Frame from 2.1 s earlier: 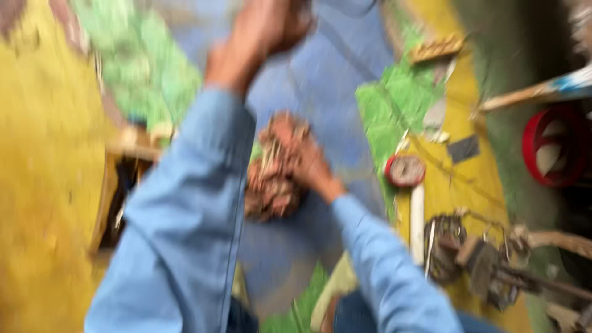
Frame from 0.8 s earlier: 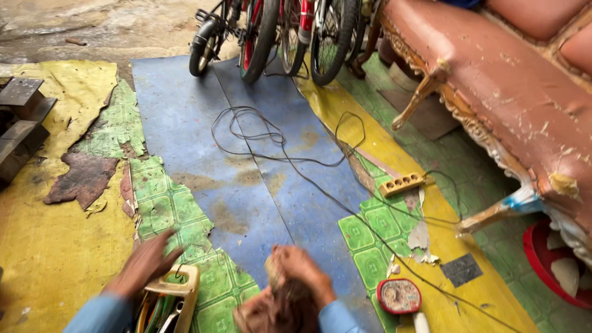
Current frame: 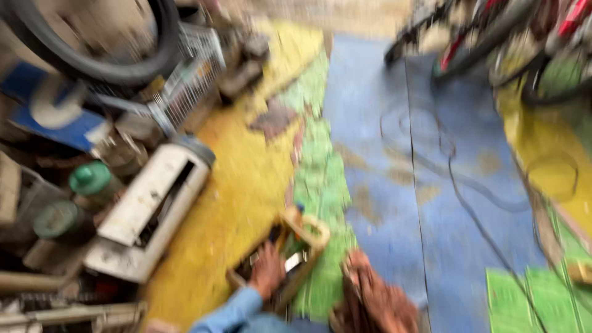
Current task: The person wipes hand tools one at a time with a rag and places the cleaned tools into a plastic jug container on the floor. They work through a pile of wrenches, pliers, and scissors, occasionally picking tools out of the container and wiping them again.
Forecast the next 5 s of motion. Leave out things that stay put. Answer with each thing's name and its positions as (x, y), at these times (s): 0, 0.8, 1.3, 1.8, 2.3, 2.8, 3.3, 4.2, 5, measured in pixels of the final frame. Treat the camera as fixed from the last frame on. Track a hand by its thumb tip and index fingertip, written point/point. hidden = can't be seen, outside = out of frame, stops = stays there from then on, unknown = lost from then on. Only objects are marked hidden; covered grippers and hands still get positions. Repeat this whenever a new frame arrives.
reddish-brown rag: (359, 303) (336, 304) (330, 314) (338, 313) (331, 311) (339, 279) (388, 244) (414, 277) (419, 280)
green-handled pliers: hidden (349, 252) (344, 254) (274, 251) hidden hidden hidden hidden hidden
slim steel combination wrench: hidden hidden hidden (290, 268) (292, 270) (335, 303) (407, 229) (421, 200) (458, 216)
left hand: (282, 259)/(271, 244) (342, 263)/(342, 259) (336, 270)/(331, 262) (280, 262)/(275, 256) (288, 278)/(282, 277) (328, 267)/(330, 260) (406, 188)/(401, 199) (417, 148)/(413, 167) (476, 189)/(482, 207)
right hand: (360, 270)/(360, 257) (362, 241)/(359, 250) (350, 261)/(349, 264) (349, 276)/(357, 281) (335, 279)/(341, 290) (346, 252)/(338, 259) (407, 199)/(405, 203) (447, 234)/(430, 231) (458, 229)/(447, 230)

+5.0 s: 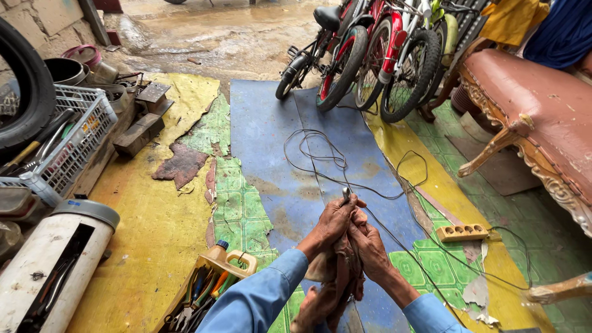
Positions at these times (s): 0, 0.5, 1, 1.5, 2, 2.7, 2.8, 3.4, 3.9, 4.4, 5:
reddish-brown rag: (333, 276) (335, 285) (336, 294) (329, 285) (330, 287) (334, 278) (337, 283) (321, 291) (327, 286) (331, 288) (333, 288)
slim steel combination wrench: (348, 213) (314, 211) (315, 213) (331, 214) (337, 219) (339, 214) (337, 215) (310, 214) (328, 214) (335, 216) (340, 221)
left hand: (352, 188)/(361, 201) (312, 181)/(326, 193) (305, 180)/(312, 195) (319, 189)/(332, 203) (332, 200)/(344, 213) (331, 192)/(344, 204) (329, 189)/(338, 206) (297, 183)/(312, 197) (309, 184)/(321, 201) (327, 196)/(340, 214) (336, 200)/(350, 219)
right hand: (350, 223)/(343, 226) (329, 235)/(332, 253) (328, 246)/(325, 247) (338, 230)/(333, 239) (338, 231)/(331, 240) (343, 221)/(336, 228) (338, 223)/(334, 232) (313, 247)/(316, 256) (328, 234)/(323, 240) (334, 234)/(328, 239) (337, 228)/(332, 234)

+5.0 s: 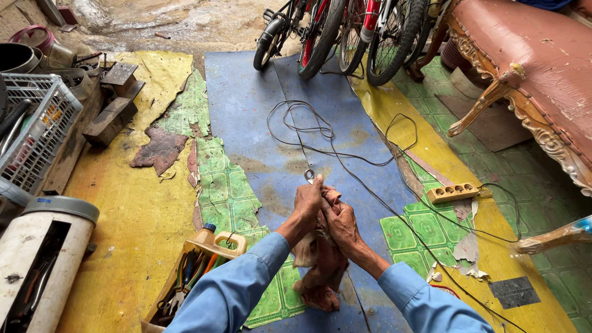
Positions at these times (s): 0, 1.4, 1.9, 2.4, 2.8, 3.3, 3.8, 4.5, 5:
reddish-brown rag: (321, 259) (339, 276) (324, 284) (320, 292) (297, 315) (308, 314) (323, 302) (326, 311) (333, 306)
cut-open yellow plastic jug: (192, 276) (192, 276) (192, 276) (192, 279) (203, 282) (251, 281) (253, 283) (277, 290) (282, 275)
slim steel combination wrench: (314, 192) (252, 262) (260, 253) (260, 253) (260, 253) (260, 253) hidden hidden hidden
bunch of assorted hand tools: (188, 282) (188, 282) (188, 282) (190, 288) (204, 290) (274, 298) hidden hidden hidden
left hand: (318, 171)/(335, 189) (272, 235)/(275, 247) (194, 261)/(181, 261) (175, 296)/(172, 303) (193, 302)/(183, 298) (249, 316)/(229, 286) (263, 316)/(261, 290) (262, 291)/(261, 291) (268, 291)/(258, 285)
right hand: (321, 199)/(316, 206) (354, 243)/(348, 244) (322, 257)/(317, 255) (261, 302)/(270, 294) (234, 328)/(245, 325) (291, 278)/(296, 283) (314, 262)/(318, 267) (311, 275)/(311, 268) (320, 263)/(307, 255)

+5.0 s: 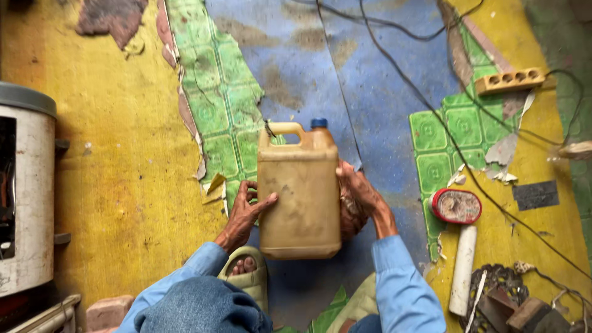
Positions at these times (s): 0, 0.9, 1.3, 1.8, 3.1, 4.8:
reddish-brown rag: (350, 211) (361, 208) (361, 199) (356, 193) hidden (326, 173)
cut-open yellow plastic jug: (298, 192) (309, 180) (312, 156) (305, 168) (331, 172) (229, 159)
left hand: (278, 195)/(265, 185) (292, 152)/(281, 153) (286, 160)/(272, 142) (281, 177)/(267, 146) (261, 165)/(260, 158) (225, 149)/(195, 126)
right hand: (339, 167)/(322, 155) (354, 152)/(339, 151) (360, 158)/(350, 137) (340, 185)/(342, 137) (373, 160)/(365, 148) (365, 145)/(362, 125)

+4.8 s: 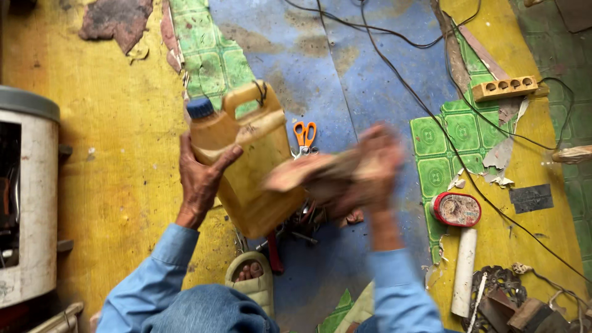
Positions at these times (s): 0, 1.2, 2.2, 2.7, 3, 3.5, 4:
reddish-brown rag: (338, 174) (461, 129) (424, 151) (369, 186) (340, 192) (347, 189) (354, 197)
cut-open yellow plastic jug: (248, 159) (161, 95) (148, 189) stops
short steel wrench: hidden hidden hidden (272, 198) (302, 165) (327, 149) (296, 166)
left hand: (244, 150)/(215, 127) (193, 158)/(158, 131) (217, 173)/(199, 159) (286, 202)/(277, 194) (305, 188)/(303, 183) (317, 176)/(312, 173) (297, 158)/(288, 168)
right hand: (375, 147)/(372, 129) (478, 94)/(487, 51) (453, 117)/(456, 100) (373, 159)/(363, 152) (333, 161)/(327, 164) (318, 154)/(316, 155) (294, 182)/(298, 169)

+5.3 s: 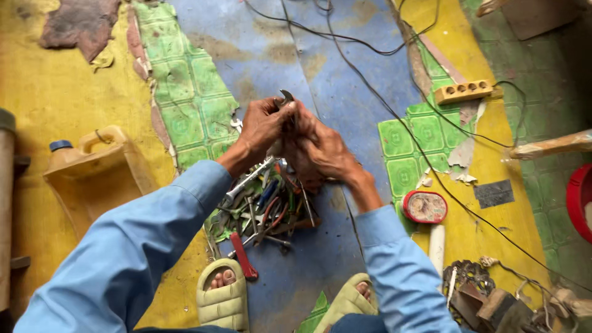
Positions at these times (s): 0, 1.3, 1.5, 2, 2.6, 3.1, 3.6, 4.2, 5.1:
reddish-brown rag: (302, 157) (361, 149) (345, 152) (325, 165) (314, 135) (320, 161) (332, 138) (315, 150) (303, 171)
short steel wrench: (287, 109) (140, 187) (119, 198) stops
long steel ring wrench: (248, 180) (248, 180) (248, 180) (272, 150) (320, 120) (290, 125) (289, 121) (313, 134) (263, 128)
left hand: (286, 90)/(288, 103) (152, 170)/(138, 164) (222, 192)/(209, 181) (272, 175)/(267, 183) (313, 158)/(310, 161) (291, 90)/(297, 104) (302, 128)/(297, 129) (317, 146)/(317, 161) (235, 82)/(253, 100)
right hand: (304, 140)/(298, 112) (375, 129)/(382, 110) (362, 135)/(368, 113) (342, 137)/(336, 124) (319, 126)/(318, 131) (290, 144)/(297, 137) (339, 106)/(333, 96) (321, 114)/(320, 98) (286, 151)/(278, 135)

